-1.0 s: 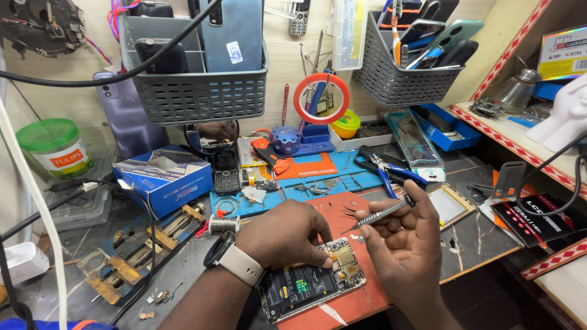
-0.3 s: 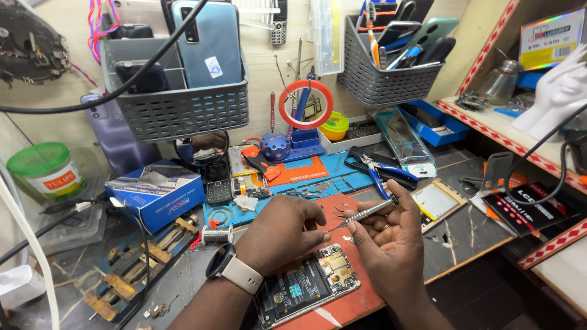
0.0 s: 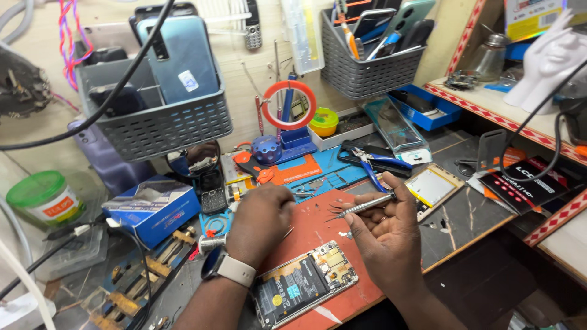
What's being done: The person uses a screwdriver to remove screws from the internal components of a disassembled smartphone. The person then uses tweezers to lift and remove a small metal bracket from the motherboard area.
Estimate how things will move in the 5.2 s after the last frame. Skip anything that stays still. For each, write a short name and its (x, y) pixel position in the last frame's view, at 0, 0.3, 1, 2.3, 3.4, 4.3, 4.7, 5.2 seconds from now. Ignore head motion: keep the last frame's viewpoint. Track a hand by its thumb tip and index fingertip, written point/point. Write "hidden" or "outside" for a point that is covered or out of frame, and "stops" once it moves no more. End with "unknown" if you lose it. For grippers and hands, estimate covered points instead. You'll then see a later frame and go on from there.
silver precision screwdriver: (366, 205) (368, 205) (364, 245) (321, 234) (350, 214) (393, 268) (387, 260) (385, 274)
left hand: (293, 205)/(292, 202) (272, 196)/(271, 191) (318, 282)/(303, 252) (297, 266)/(284, 249) (299, 260)/(288, 243) (326, 269)/(306, 258) stops
right hand: (350, 219)/(384, 175) (352, 216)/(388, 175) (329, 289)/(356, 234) (324, 244)/(318, 232) (348, 230)/(342, 211) (390, 270)/(398, 246) (386, 267)/(390, 247) (383, 281)/(388, 270)

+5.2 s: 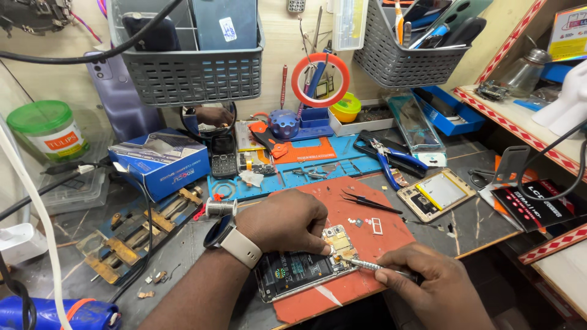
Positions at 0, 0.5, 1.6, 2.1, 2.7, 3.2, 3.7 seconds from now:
silver precision screwdriver: (378, 268) (378, 262) (376, 266) (373, 261) (374, 264) (394, 236) (356, 234)
left hand: (325, 254)/(306, 238) (325, 256)/(305, 239) (325, 257)/(303, 240) (325, 256)/(306, 239) (326, 257)/(306, 239) (321, 250)/(305, 234) (323, 238)/(303, 223)
right hand: (376, 273)/(382, 264) (392, 272)/(390, 262) (394, 273)/(382, 266) (391, 264)/(380, 258) (388, 273)/(383, 267) (408, 248)/(397, 237) (373, 233)/(381, 224)

